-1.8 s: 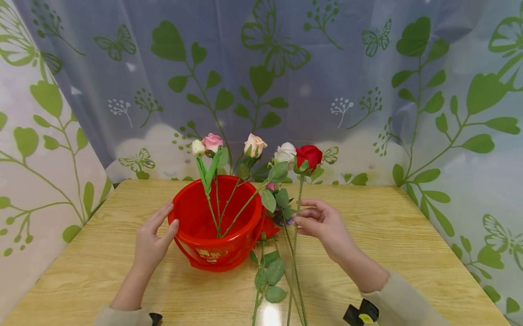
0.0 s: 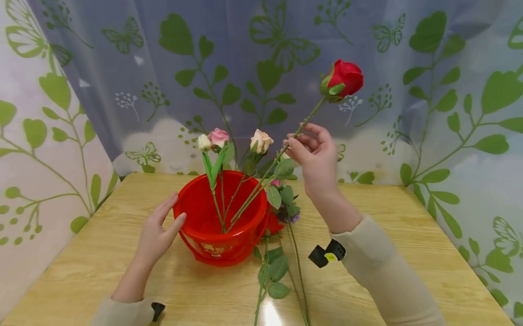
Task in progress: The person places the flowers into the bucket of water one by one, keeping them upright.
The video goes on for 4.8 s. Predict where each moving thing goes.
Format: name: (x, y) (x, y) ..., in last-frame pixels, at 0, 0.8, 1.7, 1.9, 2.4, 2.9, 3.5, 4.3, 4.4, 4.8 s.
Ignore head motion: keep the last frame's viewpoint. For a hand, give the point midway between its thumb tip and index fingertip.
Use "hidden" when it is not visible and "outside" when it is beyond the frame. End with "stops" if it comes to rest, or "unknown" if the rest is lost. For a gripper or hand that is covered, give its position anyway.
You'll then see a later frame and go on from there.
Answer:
dark red rose with bare stem: (343, 81) (281, 115) (247, 143) (247, 143) (246, 142) (247, 141) (241, 139) stops
right hand: (292, 136) (258, 168) (241, 187) (241, 187) (240, 187) (241, 188) (246, 197) (276, 210) (279, 211) (286, 216)

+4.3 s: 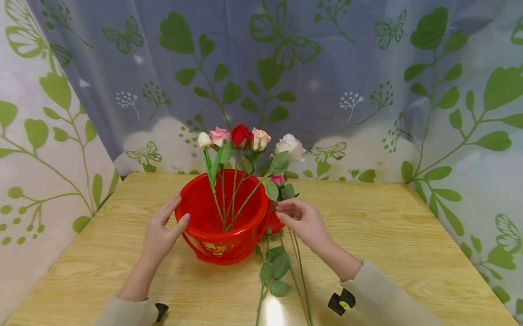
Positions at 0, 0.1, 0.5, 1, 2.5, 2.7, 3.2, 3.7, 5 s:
hot pink rose with leafy stem: (278, 180) (278, 180) (278, 180) (278, 180) (278, 180) (278, 181) (284, 178) (296, 167) (340, 113)
right hand: (276, 208) (280, 210) (287, 215) (291, 221) (293, 232) (292, 232) (296, 231) (302, 225) (320, 200)

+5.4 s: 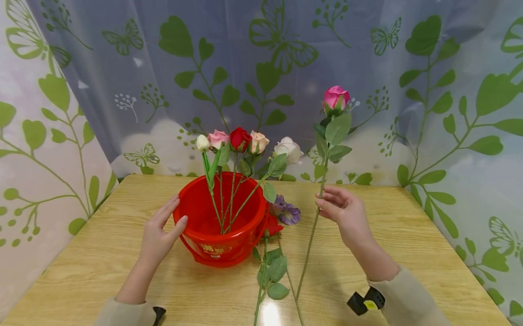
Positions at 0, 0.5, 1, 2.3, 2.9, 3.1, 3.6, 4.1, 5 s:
hot pink rose with leafy stem: (336, 100) (335, 70) (355, 21) (287, 48) (231, 72) (218, 78) (210, 79) (164, 114) (164, 114)
right hand: (316, 192) (311, 175) (310, 144) (257, 170) (237, 188) (233, 191) (228, 193) (229, 197) (261, 202)

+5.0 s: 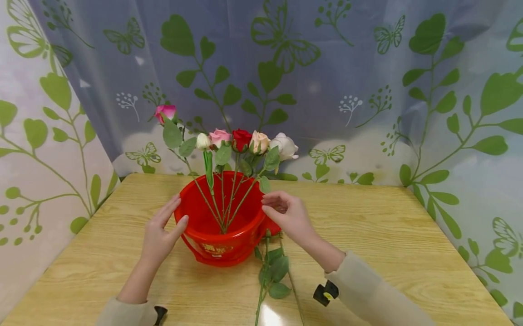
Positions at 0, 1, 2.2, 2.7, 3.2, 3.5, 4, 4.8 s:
right hand: (262, 201) (282, 221) (286, 254) (286, 256) (285, 255) (285, 256) (286, 254) (292, 249)

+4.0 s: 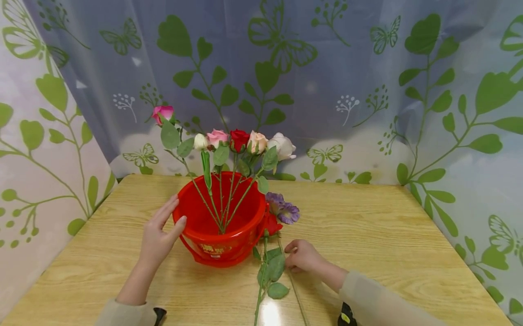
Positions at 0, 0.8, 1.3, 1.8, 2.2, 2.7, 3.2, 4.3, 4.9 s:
purple iris: (283, 209) (288, 201) (310, 180) (328, 153) (324, 133) (315, 90) (318, 53) (246, 118) (231, 118)
right hand: (285, 254) (290, 249) (301, 235) (309, 221) (303, 211) (289, 184) (277, 155) (249, 190) (245, 193)

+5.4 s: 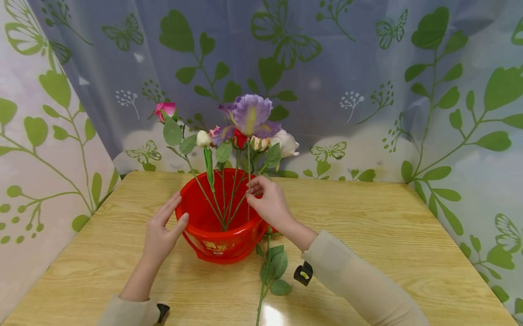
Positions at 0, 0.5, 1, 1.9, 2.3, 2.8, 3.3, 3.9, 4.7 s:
purple iris: (248, 118) (251, 129) (253, 138) (191, 147) stops
right hand: (248, 191) (247, 191) (249, 192) (272, 213) (276, 232) (272, 259) (268, 288) (264, 291) (258, 288)

